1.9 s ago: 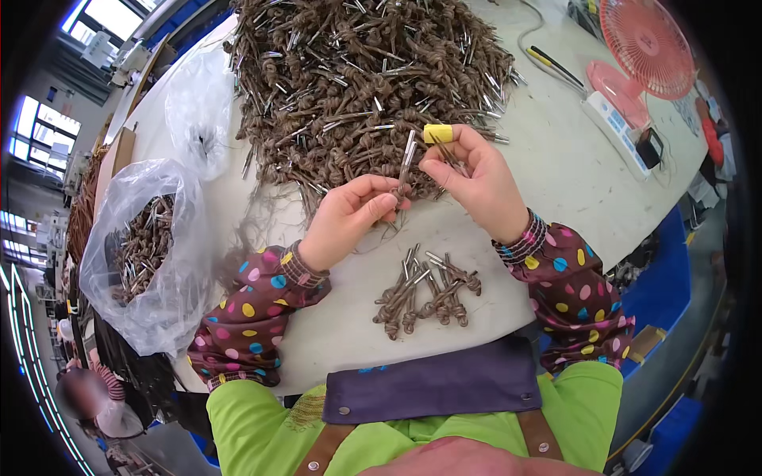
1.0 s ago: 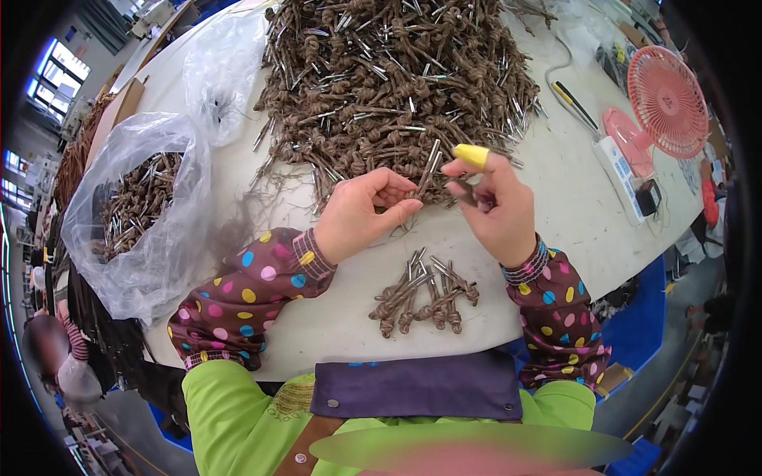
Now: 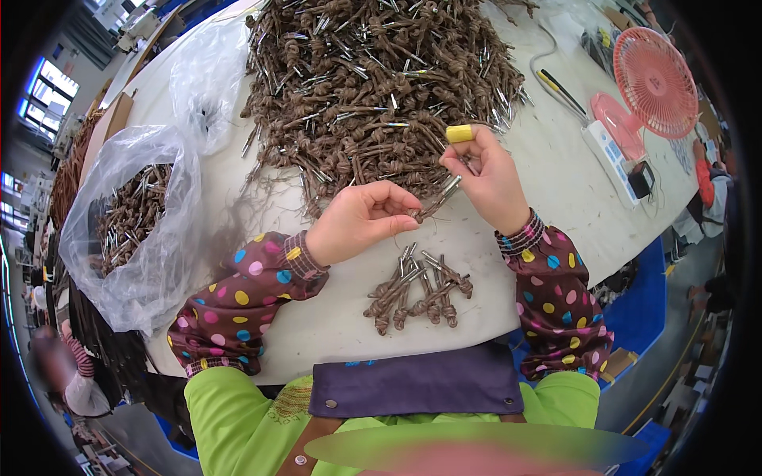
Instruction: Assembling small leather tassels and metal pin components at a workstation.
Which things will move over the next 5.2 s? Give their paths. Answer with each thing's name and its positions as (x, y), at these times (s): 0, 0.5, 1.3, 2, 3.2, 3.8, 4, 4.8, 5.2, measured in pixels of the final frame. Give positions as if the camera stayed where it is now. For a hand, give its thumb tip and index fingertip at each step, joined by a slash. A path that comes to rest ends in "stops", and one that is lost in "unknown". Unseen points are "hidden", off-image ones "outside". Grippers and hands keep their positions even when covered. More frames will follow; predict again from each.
small metal thread snips: (469, 163) (448, 187) (447, 184) (451, 181) (433, 197) (431, 202) (431, 203) (433, 205) (446, 173)
brown knotted tassel with metal tips: (436, 202) (420, 209) (430, 217) (419, 183) (386, 178) (391, 187) (392, 189) (391, 188) (412, 206)
left hand: (412, 225)/(415, 210) (400, 213)/(407, 192) (401, 230)/(414, 215) (403, 207)/(409, 195) (381, 186)/(384, 188) (389, 195)/(390, 194) (391, 198)/(391, 195) (388, 200)/(388, 197) (399, 206)/(397, 202)
right hand: (451, 154)/(458, 131) (427, 199)/(419, 164) (433, 205)/(418, 182) (420, 191)/(425, 153) (421, 203)/(432, 195) (414, 209)/(433, 202) (415, 211)/(430, 199) (417, 211)/(427, 195) (416, 189)/(417, 170)

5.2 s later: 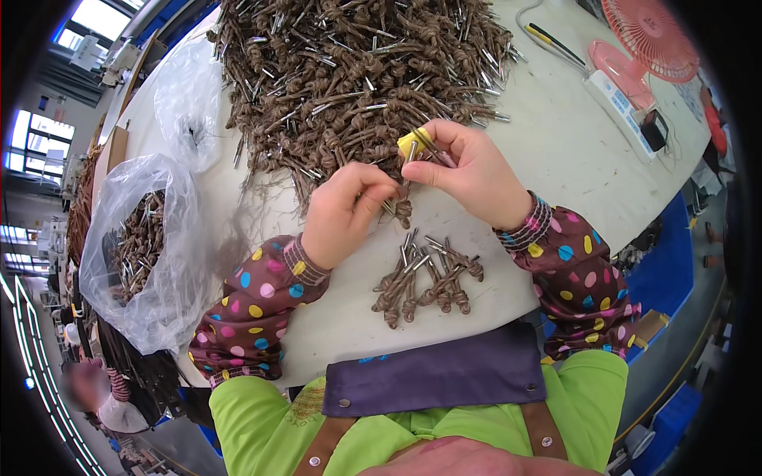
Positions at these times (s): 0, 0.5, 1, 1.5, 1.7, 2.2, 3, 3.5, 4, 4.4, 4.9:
small metal thread snips: (436, 150) (442, 151) (444, 141) (451, 145) (423, 182) (428, 186) (431, 186) (456, 132) (465, 124) (464, 127) (473, 125)
brown knotted tassel with metal tips: (406, 190) (418, 179) (417, 177) (388, 167) (390, 164) (394, 169) (399, 176) (410, 169) (419, 157) (413, 158) (424, 157)
left hand: (392, 192)/(389, 189) (405, 216)/(408, 155) (389, 191)/(391, 181) (380, 181)/(379, 179) (381, 182)/(377, 175) (386, 187)/(383, 180) (383, 189)/(383, 183) (373, 170)/(384, 172) (350, 202)/(346, 186) (396, 193)/(402, 179) (332, 201)/(330, 193)
right hand: (406, 173)/(405, 152) (419, 167)/(411, 148) (422, 160)/(408, 140) (419, 160)/(432, 142) (407, 193)/(423, 175) (411, 198)/(424, 183) (411, 196)/(425, 181) (420, 149)/(422, 139) (429, 134)/(430, 131) (425, 136)/(435, 141) (430, 129)/(449, 143)

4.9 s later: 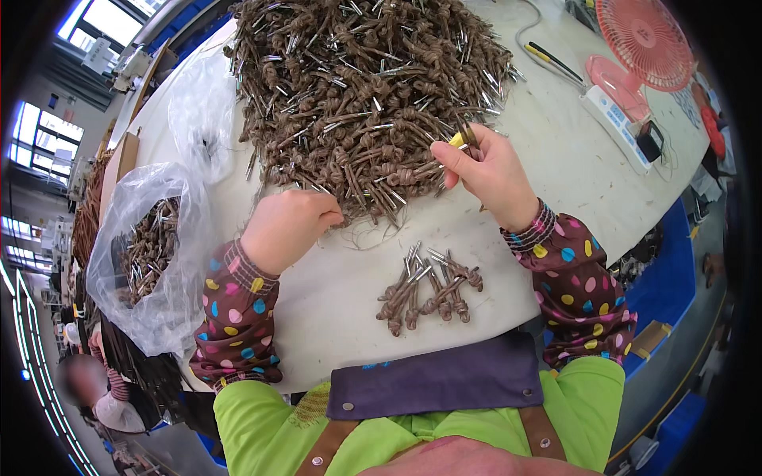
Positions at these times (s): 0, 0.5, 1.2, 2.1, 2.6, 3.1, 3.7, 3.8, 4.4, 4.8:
small metal thread snips: (472, 143) (457, 156) (439, 184) (444, 179) (441, 177) (442, 181) (411, 196) (409, 197) (435, 176) (427, 197)
brown knotted tassel with metal tips: (426, 174) (411, 188) (419, 290) hidden hidden hidden hidden hidden hidden hidden
brown knotted tassel with metal tips: hidden hidden hidden (385, 175) (384, 183) (387, 191) (386, 201) (384, 202) (387, 173) (386, 182)
left hand: (339, 215)/(338, 207) (375, 214)/(378, 184) (353, 174)/(350, 150) (359, 187)/(359, 152) (363, 181)/(369, 172) (371, 183)/(373, 181) (385, 198)/(384, 193) (384, 197)/(383, 193) (371, 183)/(368, 161) (365, 182)/(367, 176)
right hand: (431, 148)/(449, 160) (426, 176)/(436, 179) (417, 194)/(421, 193) (419, 191)/(421, 175) (411, 196)/(411, 182) (411, 191)/(425, 163) (413, 208)/(433, 189) (414, 206)/(431, 187) (413, 188)/(418, 166) (414, 194)/(415, 173)

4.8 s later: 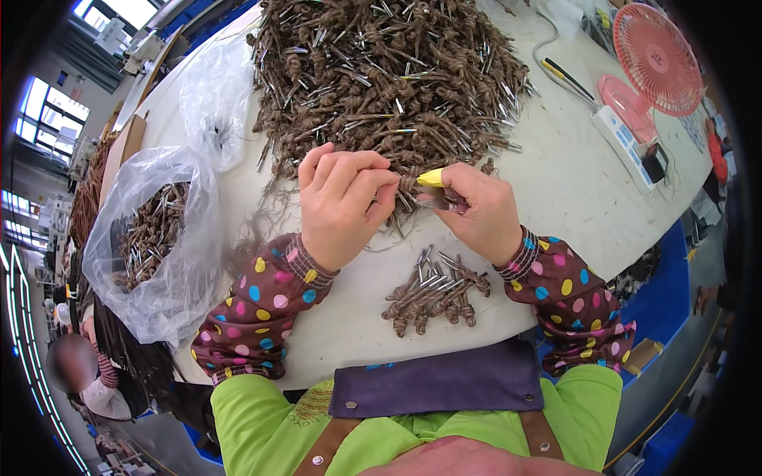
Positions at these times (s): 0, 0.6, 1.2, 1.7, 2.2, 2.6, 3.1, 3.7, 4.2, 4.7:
small metal thread snips: (443, 201) (460, 183) (443, 204) (460, 177) (458, 181) (457, 181) (445, 187) (445, 198) (445, 203) (437, 192)
brown knotted tassel with metal tips: (405, 183) (402, 173) (405, 183) (398, 163) (409, 174) (411, 172) (419, 197) (428, 223) (425, 235) (405, 189)
left hand: (384, 182)/(388, 177) (377, 176)/(376, 156) (383, 186)/(386, 180) (375, 175)/(369, 158) (406, 193)/(398, 158) (395, 184)/(395, 173) (391, 184)/(391, 177) (394, 200)/(403, 194) (392, 210)/(410, 203) (371, 165)/(368, 163)
right hand: (430, 197)/(433, 178) (439, 188)/(440, 165) (449, 196)/(440, 177) (434, 182)/(437, 165) (430, 188)/(435, 170) (429, 183)/(432, 172) (420, 195)/(418, 197) (431, 205)/(446, 192) (431, 213)/(446, 200) (424, 199)/(420, 192)

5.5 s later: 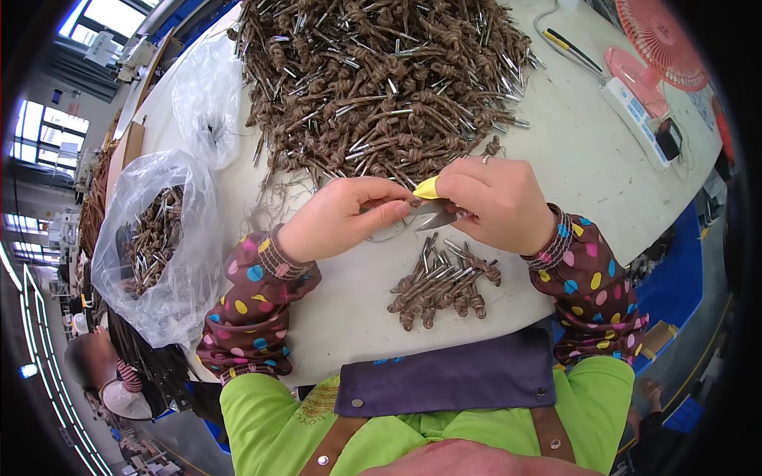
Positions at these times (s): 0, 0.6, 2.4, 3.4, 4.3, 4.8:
small metal thread snips: (441, 213) (457, 166) (455, 157) (467, 154) (465, 151) (474, 149)
brown knotted tassel with metal tips: (411, 203) (414, 179) (399, 177) (437, 198) (434, 194) (413, 170)
left hand: (400, 205)/(402, 200) (394, 185)/(396, 179) (395, 183)/(394, 181) (404, 217)/(419, 199) (405, 210)/(415, 192) (397, 183)/(406, 180)
right hand: (448, 204)/(439, 187) (434, 175)/(443, 166) (422, 187)/(431, 164) (448, 179)/(431, 162) (446, 176)/(429, 160) (452, 146)/(447, 122)

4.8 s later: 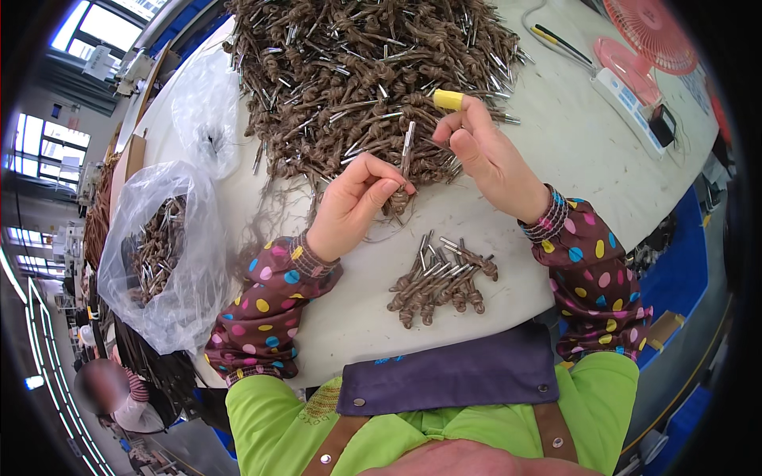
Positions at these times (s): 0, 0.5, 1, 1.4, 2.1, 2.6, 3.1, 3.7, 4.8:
small metal thread snips: (462, 145) (435, 181) (441, 181) (442, 154) (448, 155) (432, 234) (445, 169) (457, 153) (473, 133)
brown knotted tassel with metal tips: (405, 169) (401, 168) (405, 171) (415, 187) (417, 196) (429, 259) (437, 254) stops
brown knotted tassel with metal tips: hidden hidden hidden hidden hidden hidden (393, 178) (392, 166) (394, 143)
left hand: (390, 183)/(398, 180) (393, 183)/(394, 178) (396, 187)/(396, 184) (385, 184)/(386, 183) (372, 230)/(369, 206) (358, 186)/(374, 168) (374, 188)/(373, 172) (369, 174)/(368, 146) (342, 165)/(340, 156)
right hand: (439, 143)/(434, 121) (414, 191)/(438, 178) (416, 197)/(437, 179) (418, 170)/(418, 151) (421, 179)/(424, 163) (419, 252)/(415, 233) (416, 187)/(419, 161) (430, 169)/(426, 156) (441, 141)/(438, 129)

